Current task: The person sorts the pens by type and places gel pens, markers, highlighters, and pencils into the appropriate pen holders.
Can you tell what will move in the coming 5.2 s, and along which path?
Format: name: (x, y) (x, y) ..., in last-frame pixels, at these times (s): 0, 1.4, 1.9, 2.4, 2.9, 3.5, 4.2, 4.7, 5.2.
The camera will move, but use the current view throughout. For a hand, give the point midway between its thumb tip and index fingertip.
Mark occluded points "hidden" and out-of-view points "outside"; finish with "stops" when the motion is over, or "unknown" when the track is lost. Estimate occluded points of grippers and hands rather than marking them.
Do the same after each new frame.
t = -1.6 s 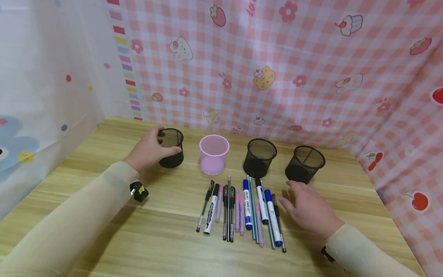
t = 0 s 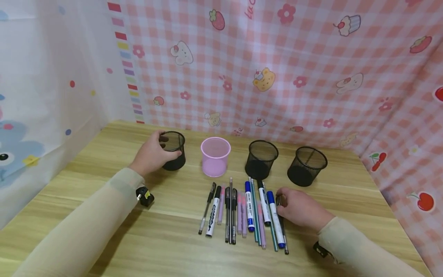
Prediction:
black gel pen: (283, 225) (270, 188) (245, 160) (216, 139) (193, 138) (181, 144) (175, 149) stops
right hand: (273, 199) (273, 163) (258, 143) (231, 129) (208, 129) (195, 133) (197, 137) (227, 140) (252, 155)

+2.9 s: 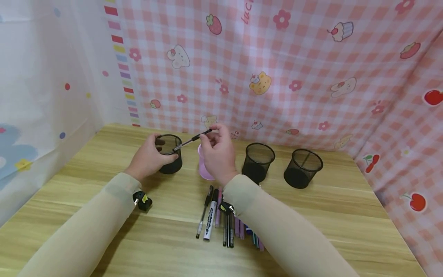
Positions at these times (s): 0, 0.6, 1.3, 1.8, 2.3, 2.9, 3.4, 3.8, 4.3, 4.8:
black gel pen: (190, 141) (178, 147) (172, 152) stops
black gel pen: (231, 224) (231, 224) (231, 224) (231, 224) (231, 224) (231, 224) (231, 224) (231, 224) (234, 217) (235, 214)
right hand: (205, 132) (192, 136) (195, 140) (224, 143) (249, 158) (250, 171) (234, 183) (228, 195) stops

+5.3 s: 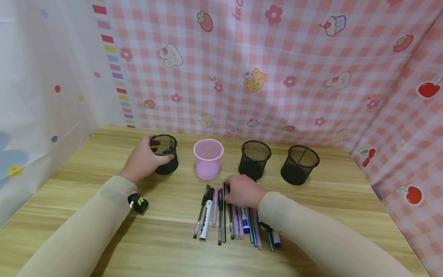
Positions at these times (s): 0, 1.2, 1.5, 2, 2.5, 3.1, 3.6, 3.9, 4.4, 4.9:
black gel pen: (230, 213) (230, 212) (230, 213) (232, 212) (231, 206) (224, 190) (211, 164) (203, 150) (187, 141) (183, 142)
right hand: (224, 188) (226, 191) (225, 189) (223, 185) (223, 179) (225, 162) (225, 143) (219, 135) (208, 130) (202, 131)

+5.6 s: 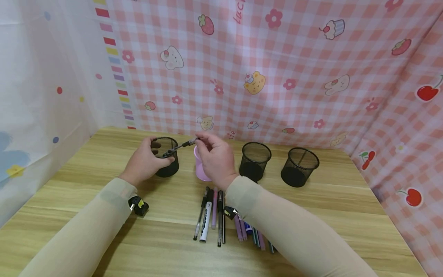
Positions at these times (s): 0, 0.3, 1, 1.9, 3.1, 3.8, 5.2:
black gel pen: (179, 148) (177, 148) (176, 149) (185, 183) (179, 146) (168, 152) (168, 153)
right hand: (196, 138) (194, 139) (191, 142) (181, 201) (192, 138) (180, 146) (204, 185)

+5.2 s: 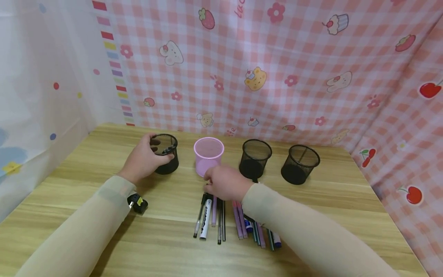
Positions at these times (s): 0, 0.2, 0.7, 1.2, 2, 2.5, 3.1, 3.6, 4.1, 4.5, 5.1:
black gel pen: (201, 212) (201, 212) (201, 211) (202, 212) (202, 211) (203, 210) (204, 210) (202, 205) (198, 196) (195, 187) (190, 158)
right hand: (204, 183) (202, 186) (200, 189) (200, 194) (201, 196) (201, 193) (202, 191) (197, 180) (196, 173) (196, 164) (201, 145)

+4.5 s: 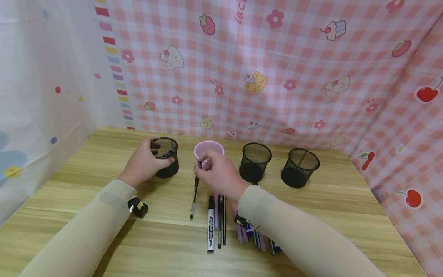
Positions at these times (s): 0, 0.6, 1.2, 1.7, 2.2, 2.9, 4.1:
black gel pen: (195, 190) (191, 161) (184, 146) (174, 150) (172, 151) (168, 154) (167, 154)
right hand: (197, 167) (202, 148) (200, 138) (190, 143) (186, 144) (183, 147) (199, 162)

